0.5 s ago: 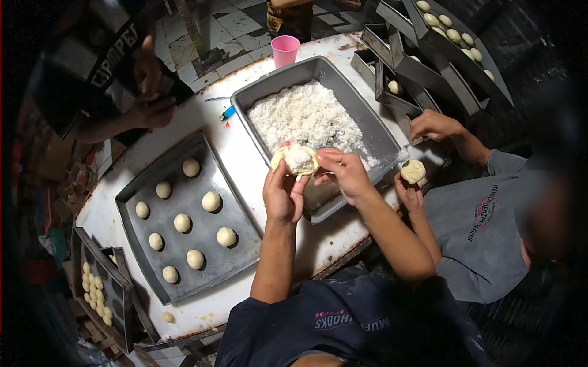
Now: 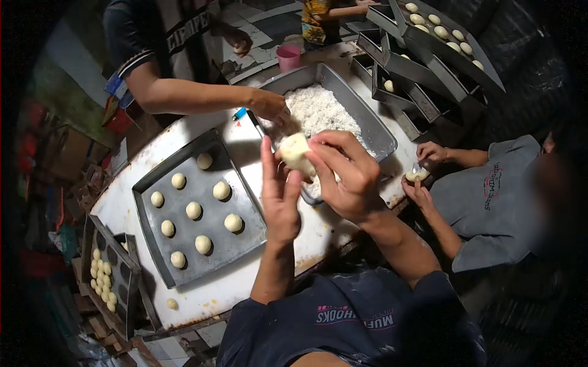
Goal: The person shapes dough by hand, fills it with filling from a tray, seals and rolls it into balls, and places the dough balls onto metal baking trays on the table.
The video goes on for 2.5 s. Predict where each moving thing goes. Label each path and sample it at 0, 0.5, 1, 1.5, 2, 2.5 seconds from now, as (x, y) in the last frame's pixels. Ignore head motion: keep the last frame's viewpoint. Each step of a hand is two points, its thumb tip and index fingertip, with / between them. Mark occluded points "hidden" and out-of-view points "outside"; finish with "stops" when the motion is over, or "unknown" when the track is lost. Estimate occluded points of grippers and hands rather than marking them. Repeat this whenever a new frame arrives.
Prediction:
filled dough ball: (296, 152) (297, 317) outside outside (192, 322) (208, 330)
left hand: (301, 174)/(276, 137) (306, 314)/(302, 309) outside outside/(168, 365) (195, 297)/(203, 311) (206, 306)/(212, 318)
right hand: (315, 155)/(316, 144) (311, 322)/(304, 308) outside (179, 365)/(174, 361) (315, 145)/(312, 140) (289, 134)/(289, 133)

